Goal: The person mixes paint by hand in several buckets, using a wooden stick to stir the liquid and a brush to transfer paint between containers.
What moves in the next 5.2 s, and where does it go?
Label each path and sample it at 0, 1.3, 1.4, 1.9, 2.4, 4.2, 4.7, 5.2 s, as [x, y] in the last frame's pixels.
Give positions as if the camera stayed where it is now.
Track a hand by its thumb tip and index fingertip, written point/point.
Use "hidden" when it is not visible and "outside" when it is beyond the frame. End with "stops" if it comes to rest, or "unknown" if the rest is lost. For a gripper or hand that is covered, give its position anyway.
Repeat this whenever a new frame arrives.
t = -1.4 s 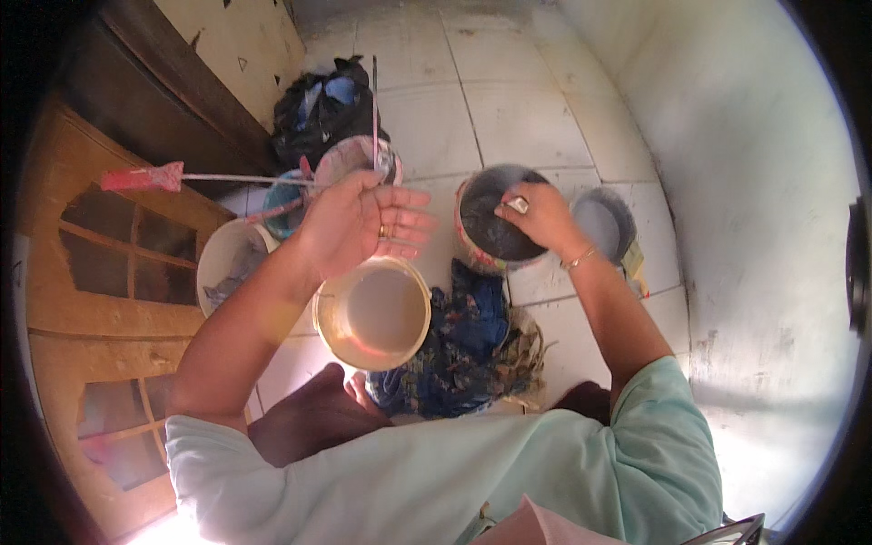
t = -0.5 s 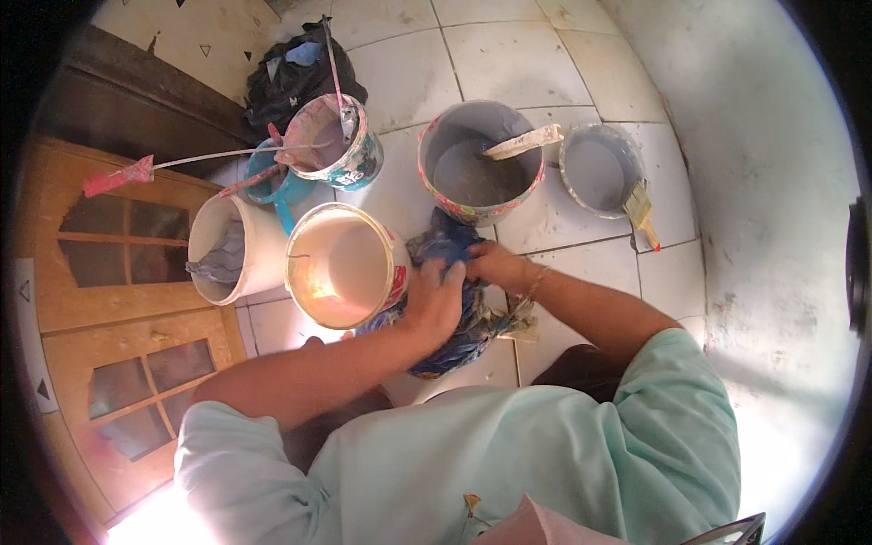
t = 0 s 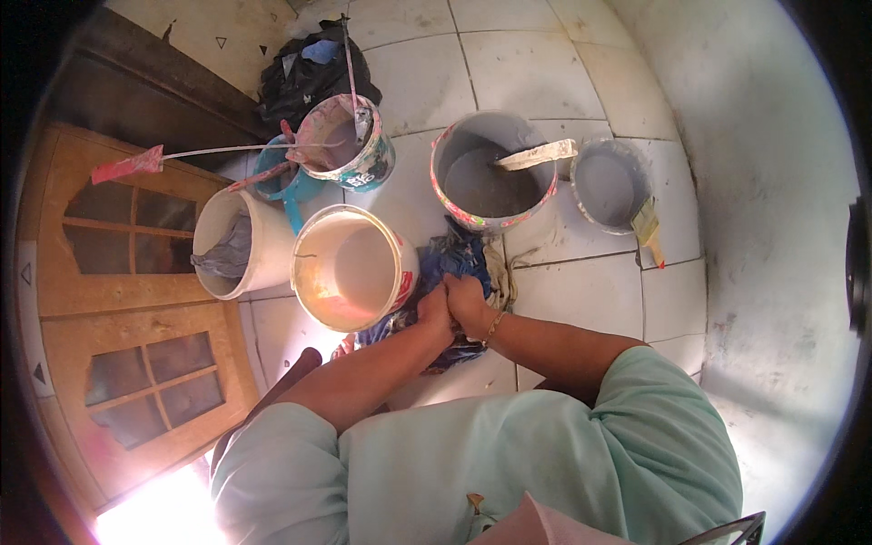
blue patterned cloth: [443, 293] [436, 294] [435, 316] stops
left hand: [443, 280]/[456, 284] [474, 351]/[473, 341] [414, 343]/[419, 327] unknown
right hand: [440, 283]/[441, 287] [472, 323]/[479, 310] [514, 318]/[526, 302] unknown

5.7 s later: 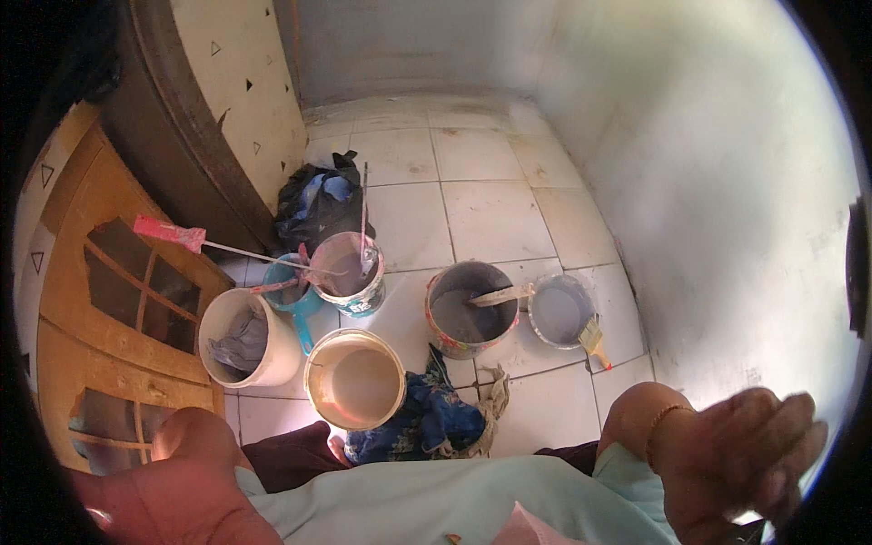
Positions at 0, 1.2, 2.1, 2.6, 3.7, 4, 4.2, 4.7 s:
wooden stirring stick: [501, 296] [493, 309] [474, 281] [466, 282] [469, 287] [494, 310] [479, 308] [490, 305]
cream bucket with red label: [356, 379] [356, 379] [356, 379] [361, 377] [382, 382] [379, 370] [370, 347] [398, 300]
left hand: outside/[107, 495] [370, 297]/[368, 285] [346, 310]/[340, 295] [343, 353]/[328, 332] [346, 367]/[346, 359] [336, 361]/[332, 346] [318, 331]/[317, 303] [350, 253]/[355, 242]
right hand: outside/[770, 505] [474, 306]/[488, 308] [466, 276]/[479, 280] [454, 279]/[469, 283] [462, 285]/[470, 292] [487, 298]/[498, 303] [473, 296]/[485, 298] [489, 288]/[499, 292]

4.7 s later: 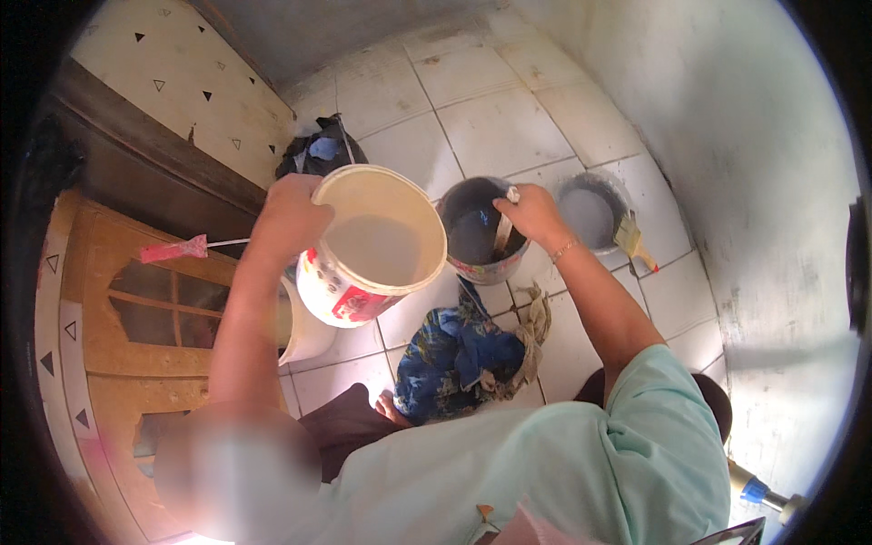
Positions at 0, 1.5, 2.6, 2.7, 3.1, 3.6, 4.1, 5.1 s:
wooden stirring stick: [505, 222] [505, 202] [490, 239] [467, 234] [507, 230] [520, 224] stops
cream bucket with red label: [372, 243] [403, 226] [374, 315] [374, 317] [366, 324] [362, 323] [354, 324] [354, 324]
left hand: [324, 210]/[331, 198] [383, 170]/[378, 167] [330, 329]/[332, 299] [331, 330]/[334, 300] [328, 333]/[324, 305] [329, 330]/[300, 301] [322, 321]/[306, 291] [337, 317]/[326, 291]
right hand: [496, 204]/[510, 206] [494, 194]/[509, 195] [473, 236]/[491, 234] [452, 234]/[469, 232] [489, 223]/[507, 221] [502, 215]/[516, 213] stops

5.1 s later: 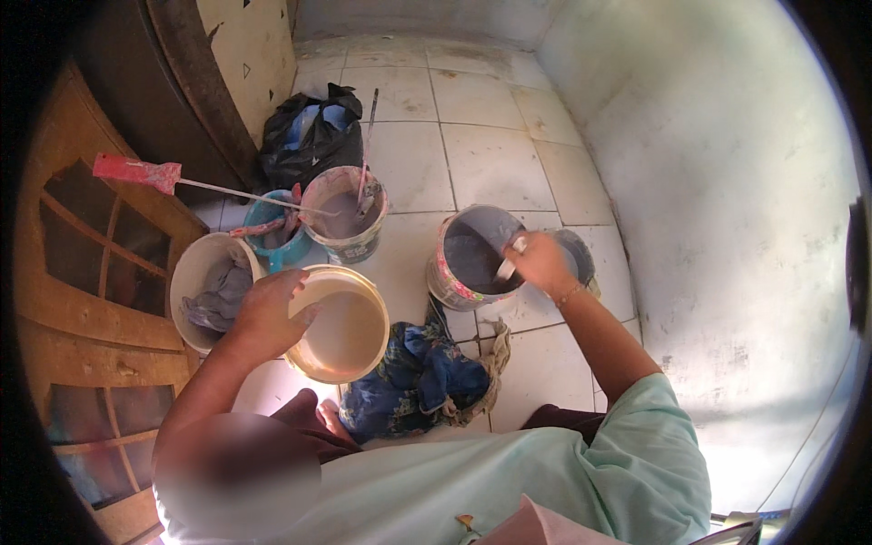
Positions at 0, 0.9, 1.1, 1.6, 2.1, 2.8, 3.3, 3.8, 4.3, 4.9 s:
wooden stirring stick: [511, 260] [499, 233] [473, 260] [474, 254] [479, 251] [499, 235] [505, 246] [532, 239] [620, 219] [520, 244]
left hand: [314, 312]/[304, 277] [320, 311]/[315, 273] [320, 309]/[316, 272] [320, 316]/[316, 275] [323, 313]/[320, 276] [326, 315]/[325, 279] [322, 315]/[321, 279] [325, 316]/[325, 279] [331, 313]/[333, 275] [329, 313]/[332, 277]
right hand: [497, 244]/[508, 246] [489, 230]/[500, 231] [464, 257]/[475, 260] [468, 245]/[475, 247] [473, 240]/[478, 246] [490, 230]/[502, 226] [495, 238]/[504, 236] [560, 218]/[559, 226] [677, 204]/[668, 211] [523, 223]/[530, 230]

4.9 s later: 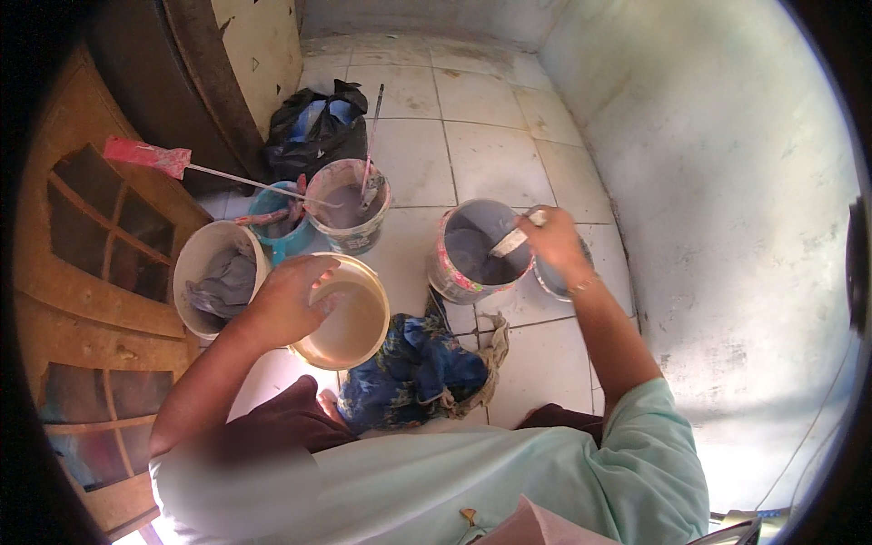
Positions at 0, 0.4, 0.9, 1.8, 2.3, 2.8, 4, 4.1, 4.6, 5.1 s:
wooden stirring stick: [516, 236] [467, 246] [460, 231] [496, 268] [496, 268] [496, 268] [502, 274] [497, 264] [467, 255] [459, 255]
blue paint-coated bowl: [553, 275] [553, 275] [553, 275] [553, 275] [553, 275] [553, 275] [612, 212] [611, 207] [562, 187] [539, 186]
wide yellow paintbrush: [589, 290] [589, 290] [589, 290] [589, 290] [580, 294] [605, 271] [656, 217] [659, 210] [619, 175] [570, 177]
left hand: [329, 300]/[333, 264] [322, 304]/[321, 268] [321, 305]/[318, 273] [329, 296]/[332, 254] [499, 336]/[503, 297] [529, 310]/[529, 279] [488, 281]/[493, 272] [485, 277]/[489, 266] [463, 266]/[455, 257] [459, 260]/[447, 258]
right hand: [520, 217]/[527, 223] [460, 238]/[466, 241] [454, 230]/[462, 234] [598, 247]/[607, 253] [589, 308]/[590, 298] [584, 286]/[589, 293] [635, 235]/[631, 235] [636, 228]/[631, 228] [597, 198]/[594, 202] [572, 202]/[578, 193]

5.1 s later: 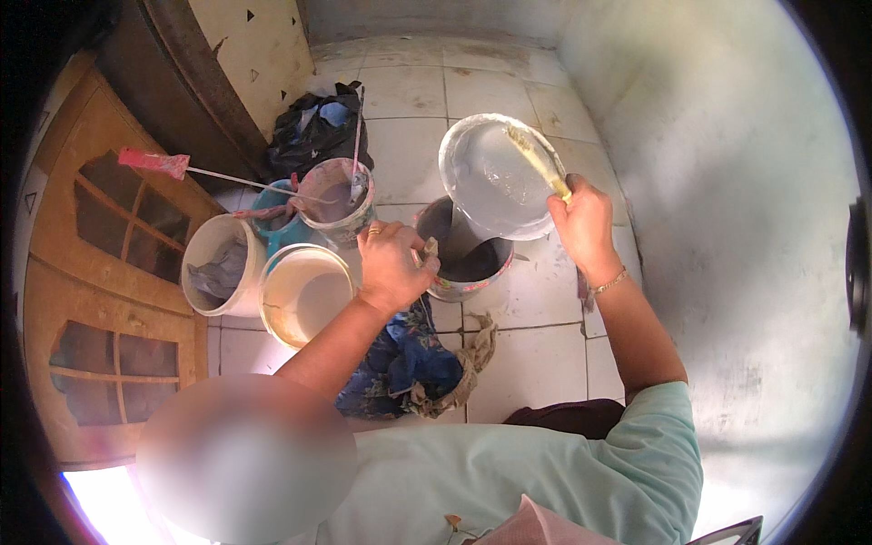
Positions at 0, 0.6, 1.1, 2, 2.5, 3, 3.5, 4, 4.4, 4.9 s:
wooden stirring stick: [429, 249] [428, 251] [426, 256] [425, 272] stops
blue paint-coated bowl: [501, 177] [489, 162] [473, 153] [472, 191] [479, 194] [479, 173] [485, 177] [489, 183] [495, 188] [498, 193]
wide yellow paintbrush: [544, 168] [541, 210] [543, 213] [540, 226] [535, 201] [513, 189] [478, 179] [465, 198] [472, 216] [476, 225]
left hand: [430, 255]/[419, 252] [433, 262]/[425, 254] [434, 263]/[425, 258] [433, 272]/[421, 238] [421, 206]/[429, 159] [420, 196]/[423, 136] [425, 200]/[440, 134] [425, 202]/[445, 143] [435, 217]/[466, 163] [439, 226]/[470, 172]
right hand: [556, 197]/[565, 188] [578, 204]/[575, 175] [570, 196]/[577, 168] [553, 217]/[562, 193] [545, 207]/[551, 190] [557, 245]/[549, 191] [493, 233]/[499, 188] [486, 247]/[486, 208] [492, 236]/[492, 237] [492, 245]/[492, 242]

